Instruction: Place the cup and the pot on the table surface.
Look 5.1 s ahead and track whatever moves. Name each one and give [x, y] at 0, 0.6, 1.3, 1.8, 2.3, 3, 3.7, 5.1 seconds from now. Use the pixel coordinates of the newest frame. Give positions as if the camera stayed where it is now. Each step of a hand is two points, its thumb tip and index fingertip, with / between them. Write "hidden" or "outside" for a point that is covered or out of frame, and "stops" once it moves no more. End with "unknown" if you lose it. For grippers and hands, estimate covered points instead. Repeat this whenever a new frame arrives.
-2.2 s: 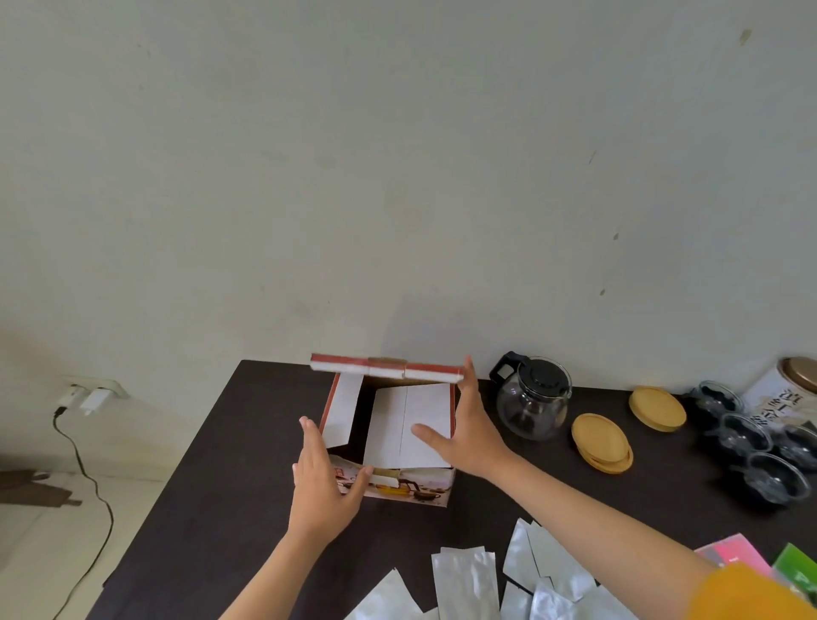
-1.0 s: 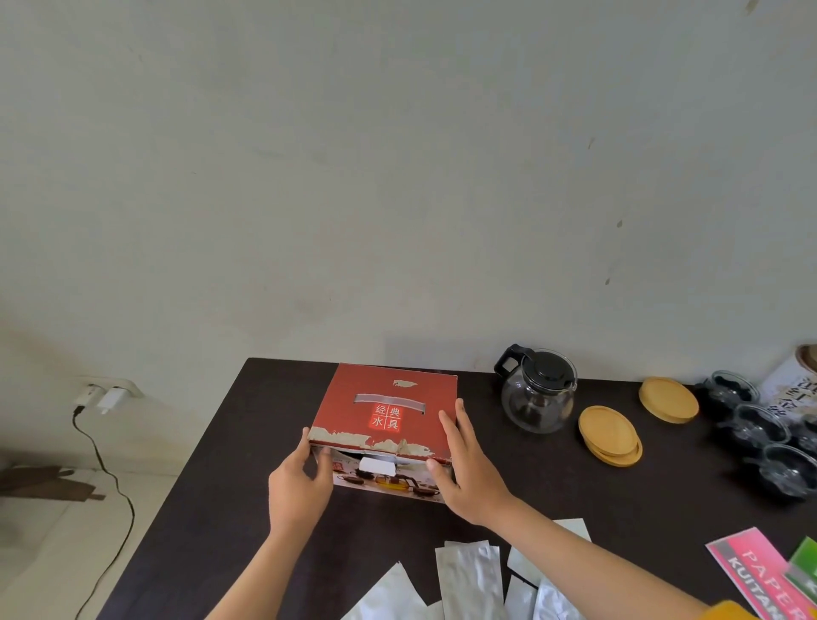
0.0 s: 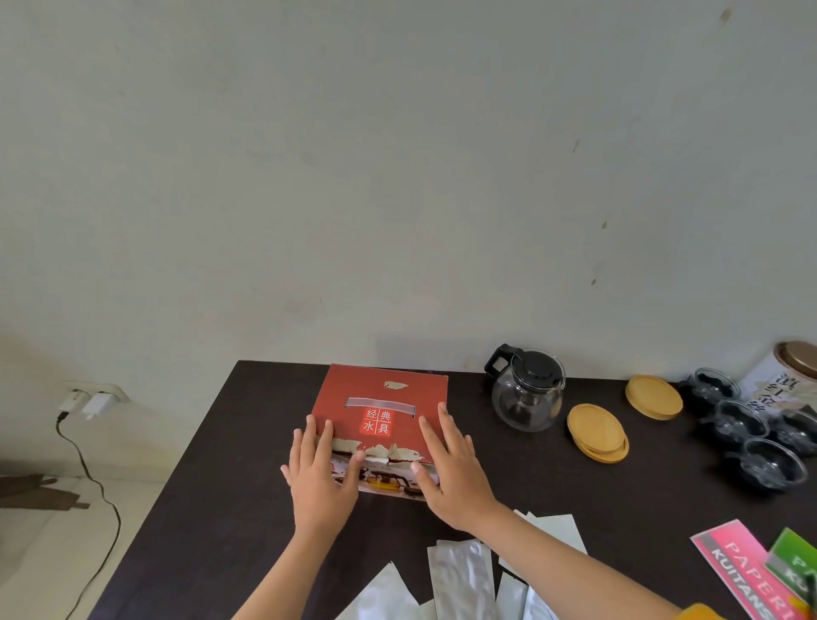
red cardboard tea set box: [379, 427] [382, 423] [418, 374] stops
round wooden coaster: [595, 428] [595, 428] [595, 428] [595, 428] [600, 419] [684, 436] [710, 425] [710, 425]
round wooden coaster: [654, 395] [654, 395] [654, 395] [654, 395] [654, 395] [654, 395] [656, 390] [614, 391]
left hand: [364, 453]/[329, 420] [367, 456]/[332, 421] [405, 396]/[380, 371] [453, 442]/[429, 410] [551, 479]/[449, 453] stops
right hand: [409, 462]/[421, 413] [413, 462]/[429, 407] [453, 399]/[459, 356] [511, 420]/[508, 406] [575, 441]/[607, 402] [654, 472]/[668, 424] [641, 412]/[659, 378] [701, 399]/[735, 377]

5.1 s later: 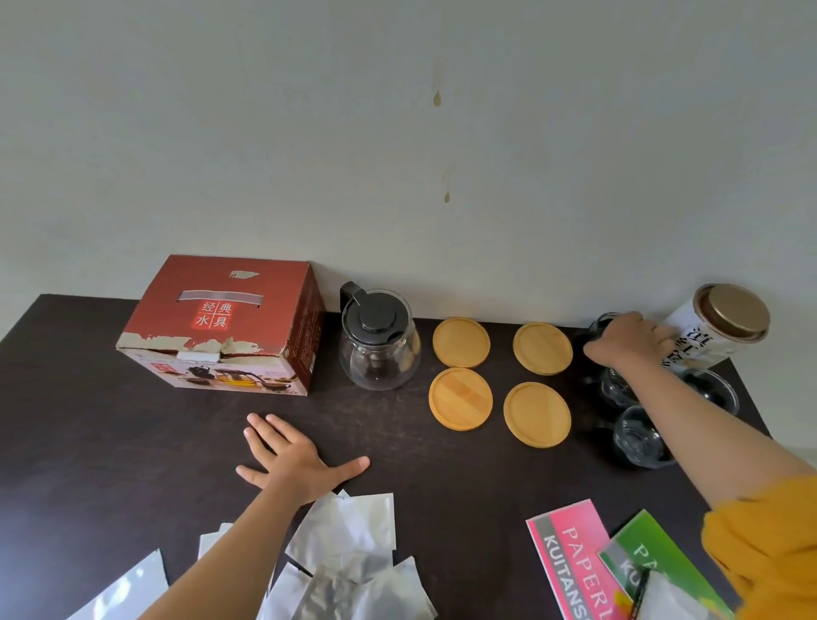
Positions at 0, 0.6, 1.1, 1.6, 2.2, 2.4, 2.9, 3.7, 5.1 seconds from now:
glass cup with black handle: [608, 332] [495, 321] [464, 331] stops
glass cup with black handle: [619, 387] [619, 387] [619, 387] [622, 382] [556, 334] [542, 335] stops
glass cup with black handle: [641, 438] [641, 438] [641, 438] [641, 438] [641, 438] [641, 438] [655, 437] [561, 414] [461, 390]
right hand: [593, 353]/[641, 327] [471, 336]/[514, 312] [440, 343]/[490, 315] [582, 389]/[635, 348] [533, 347]/[569, 313] [519, 347]/[555, 316] [556, 419]/[606, 386] [524, 416]/[592, 411] [667, 380]/[739, 420]

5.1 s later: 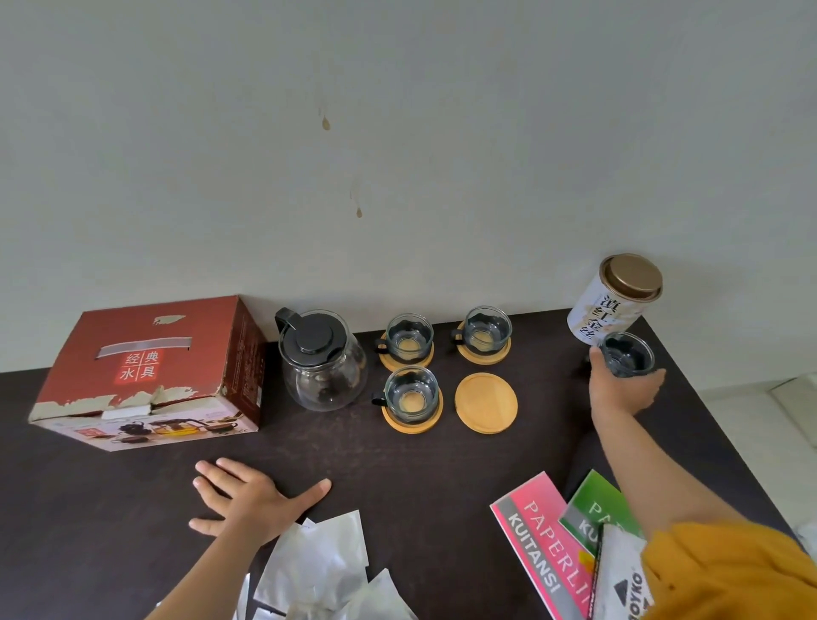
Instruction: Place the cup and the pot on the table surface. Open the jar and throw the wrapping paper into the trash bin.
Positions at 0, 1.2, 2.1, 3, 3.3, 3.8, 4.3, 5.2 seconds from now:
glass cup with black handle: [625, 357] [488, 396] stops
white tea tin with Chinese lettering: [609, 303] [609, 303] [623, 311] [567, 307] stops
round gold tin lid: [632, 276] [632, 276] [636, 276] [599, 380] [568, 382] stops
bunch of silver foil wrappers: [317, 575] [317, 575] [317, 575] [317, 575] [317, 575] [317, 575] [317, 575] outside
left hand: [339, 477]/[221, 464] [333, 477]/[219, 459] [656, 344]/[578, 303] [600, 324]/[557, 288] [591, 326]/[552, 285] [601, 363]/[529, 329] [427, 596]/[369, 550] outside
right hand: [594, 348]/[660, 371] [457, 412]/[532, 407] [645, 274]/[669, 257] [582, 397]/[609, 360] [554, 396]/[576, 360] [590, 419]/[621, 373] [486, 615]/[515, 550] outside/[344, 617]

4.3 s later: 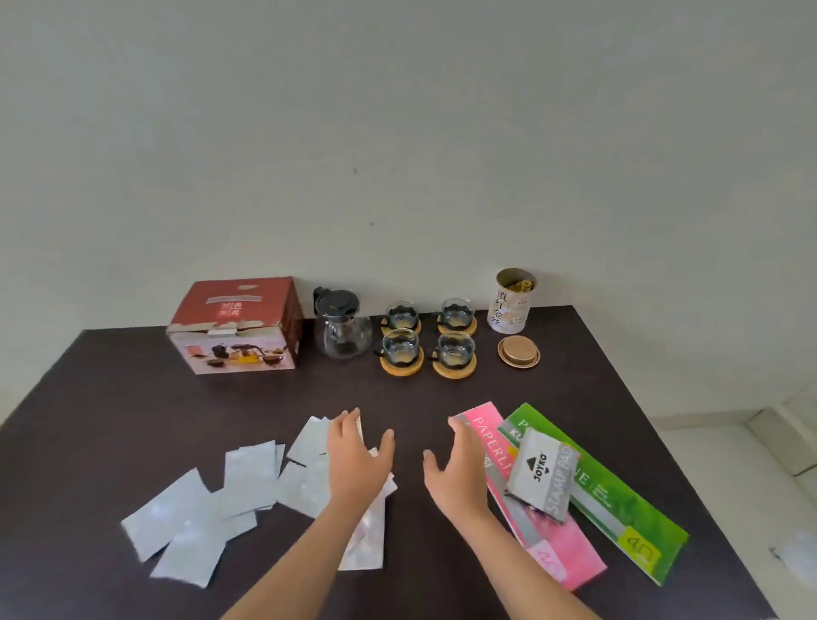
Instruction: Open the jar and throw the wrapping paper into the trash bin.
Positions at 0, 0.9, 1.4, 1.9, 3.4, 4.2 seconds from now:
bunch of silver foil wrappers: [281, 492] [279, 491] [282, 474] [276, 486] [281, 512] [285, 495]
left hand: [390, 431]/[357, 411] [227, 537]/[194, 508] [232, 494]/[195, 476] [231, 488]/[195, 475] [258, 517]/[218, 464] [233, 486]/[230, 454]
right hand: [426, 451]/[448, 418] [293, 523]/[339, 472] [310, 434]/[350, 404] [290, 473]/[332, 444] [274, 455]/[311, 424] [245, 477]/[297, 465]

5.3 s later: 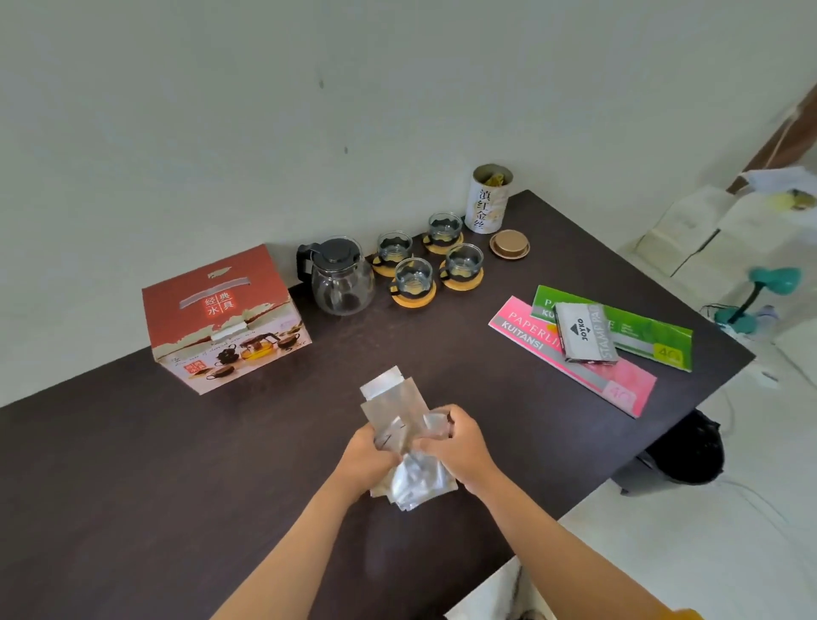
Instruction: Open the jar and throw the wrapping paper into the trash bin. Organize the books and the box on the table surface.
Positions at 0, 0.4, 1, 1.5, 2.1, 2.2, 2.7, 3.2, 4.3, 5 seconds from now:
bunch of silver foil wrappers: [406, 441] [545, 400] [685, 471] [662, 470] [645, 452] [645, 452] [645, 452] [645, 452] [645, 452] hidden
pink receipt book: [571, 357] [571, 357] [571, 357] [571, 357] [571, 357] [571, 357] [593, 356] [579, 359] hidden hidden
green receipt book: [617, 329] [617, 329] [617, 329] [617, 329] [617, 329] [617, 329] [624, 328] [606, 328] [585, 353] [593, 357]
grey Joyko stamp pad box: [585, 332] [585, 332] [585, 332] [585, 332] [585, 332] [585, 332] [585, 332] [585, 332] [585, 332] [542, 350]
left hand: [401, 457]/[404, 433] [619, 412]/[601, 377] [765, 445]/[750, 437] [731, 421]/[705, 414] [777, 423]/[748, 416] [784, 414]/[762, 406] [673, 400]/[642, 401] [644, 399]/[609, 391] [635, 405]/[607, 381] [546, 375]/[502, 378]
right hand: [412, 445]/[427, 423] [619, 404]/[622, 386] [798, 453]/[807, 447] [744, 434]/[743, 445] [797, 417]/outside [804, 398]/[810, 405] [702, 368]/[692, 328] [674, 368]/[659, 323] [638, 396]/[621, 359] [583, 353]/[571, 340]

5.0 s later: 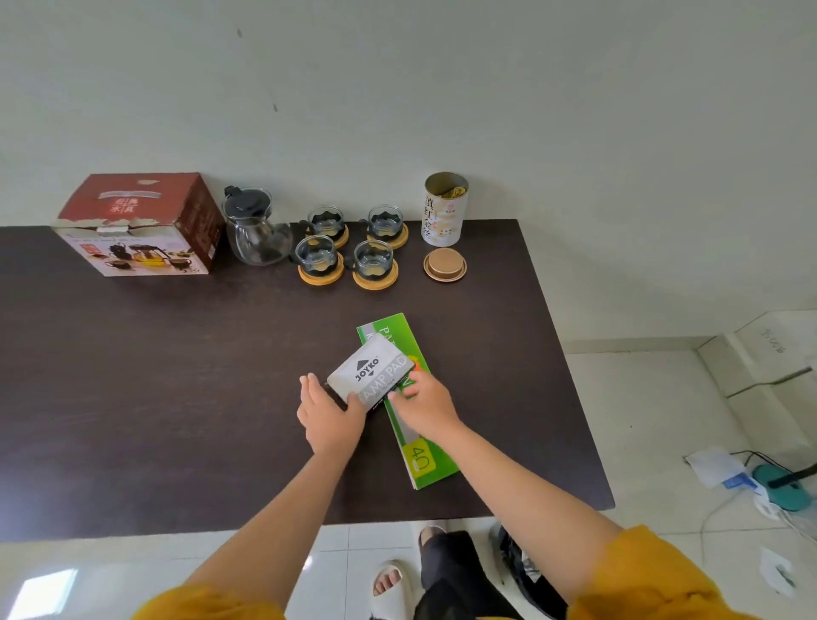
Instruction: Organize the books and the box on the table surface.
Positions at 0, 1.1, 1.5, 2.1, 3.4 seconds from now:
green receipt book: [408, 403] [420, 405] [464, 367] [509, 273] [510, 268]
grey Joyko stamp pad box: [370, 372] [395, 347] [462, 306] [502, 225] [508, 224]
left hand: [350, 395]/[312, 378] [377, 349]/[375, 357] [442, 297]/[442, 304] [492, 226]/[486, 234] [502, 318]/[502, 285]
right hand: [390, 391]/[405, 376] [395, 341]/[424, 342] [462, 304]/[485, 308] [513, 230]/[512, 232] [531, 323]/[532, 297]

